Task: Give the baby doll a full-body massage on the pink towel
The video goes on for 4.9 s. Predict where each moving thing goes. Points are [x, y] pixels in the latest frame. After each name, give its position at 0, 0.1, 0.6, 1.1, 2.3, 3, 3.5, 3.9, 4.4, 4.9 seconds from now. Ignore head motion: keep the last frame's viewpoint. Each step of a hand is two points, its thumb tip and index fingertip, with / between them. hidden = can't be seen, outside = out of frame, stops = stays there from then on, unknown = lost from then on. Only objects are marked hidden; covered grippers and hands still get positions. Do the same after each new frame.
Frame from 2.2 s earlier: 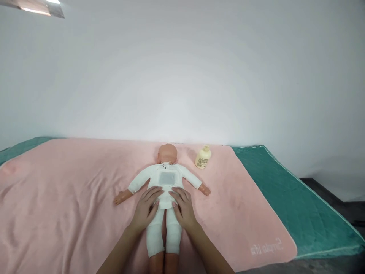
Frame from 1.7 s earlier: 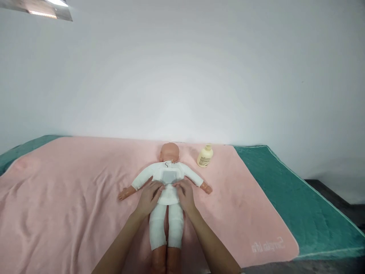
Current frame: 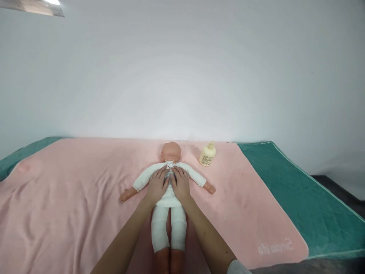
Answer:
left hand: [168, 177]/[171, 169] [168, 177]/[171, 170] [168, 177]/[169, 167] [168, 176]/[170, 167] [165, 206]/[170, 204] [163, 204]/[169, 200] [164, 203]/[169, 196] [165, 201]/[168, 192] [167, 197]/[170, 190] [165, 197]/[167, 185]
right hand: [173, 174]/[170, 168] [172, 174]/[170, 168] [172, 174]/[171, 166] [172, 173]/[170, 166] [179, 204]/[172, 201] [179, 202]/[171, 198] [178, 200]/[171, 196] [178, 202]/[173, 192] [177, 199]/[172, 192] [178, 199]/[175, 188]

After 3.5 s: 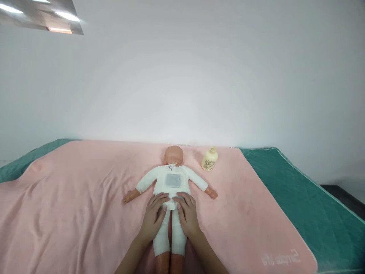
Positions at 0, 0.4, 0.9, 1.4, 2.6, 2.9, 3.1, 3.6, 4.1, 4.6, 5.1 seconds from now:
left hand: [166, 206]/[170, 199] [166, 204]/[170, 195] [168, 200]/[172, 193] [167, 200]/[169, 188] [174, 176]/[172, 174] [172, 176]/[173, 173] [171, 176]/[173, 173] [171, 177]/[172, 170] [171, 176]/[173, 170] [167, 206]/[172, 202] [167, 205]/[171, 204]
right hand: [179, 203]/[173, 199] [179, 205]/[174, 195] [178, 202]/[174, 195] [179, 203]/[177, 191] [176, 176]/[172, 178] [176, 177]/[173, 173] [176, 177]/[173, 173] [176, 178]/[174, 170] [176, 177]/[173, 170] [184, 204]/[178, 197] [180, 201]/[173, 203]

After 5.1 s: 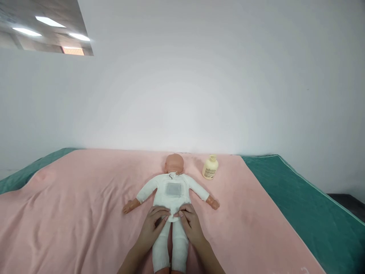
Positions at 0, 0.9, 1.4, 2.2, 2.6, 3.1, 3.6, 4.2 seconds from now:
left hand: [167, 216]/[171, 215] [167, 204]/[171, 207] [169, 200]/[172, 203] [167, 196]/[170, 199] [171, 181]/[174, 182] [171, 183]/[174, 184] [170, 184]/[174, 182] [170, 185]/[174, 178]
right hand: [180, 212]/[173, 214] [181, 204]/[174, 207] [180, 200]/[173, 203] [180, 198]/[176, 198] [180, 185]/[177, 183] [178, 183]/[173, 185] [178, 183]/[173, 183] [178, 184]/[174, 179]

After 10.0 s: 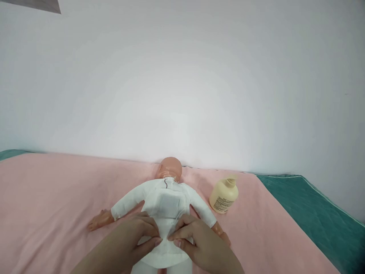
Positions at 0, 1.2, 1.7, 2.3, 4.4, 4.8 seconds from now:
left hand: [160, 240]/[161, 246] [157, 208]/[154, 224] [163, 200]/[158, 214] [164, 200]/[166, 206] unknown
right hand: [177, 239]/[166, 244] [181, 219]/[171, 229] [179, 202]/[177, 214] [174, 201]/[171, 207] [174, 246]/[161, 254] [171, 250]/[163, 258]

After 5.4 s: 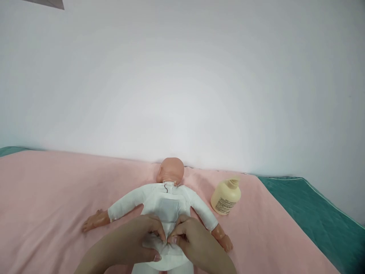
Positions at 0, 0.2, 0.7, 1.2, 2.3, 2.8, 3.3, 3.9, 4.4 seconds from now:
left hand: [154, 249]/[166, 241] [160, 232]/[165, 233] [159, 224]/[164, 225] [160, 211]/[161, 221] [165, 201]/[170, 197] [166, 202]/[170, 197] [165, 200]/[168, 189] stops
right hand: [180, 236]/[170, 247] [180, 228]/[170, 238] [181, 219]/[172, 229] [179, 212]/[174, 222] [175, 203]/[170, 196] [172, 203]/[168, 197] [171, 206]/[170, 191] stops

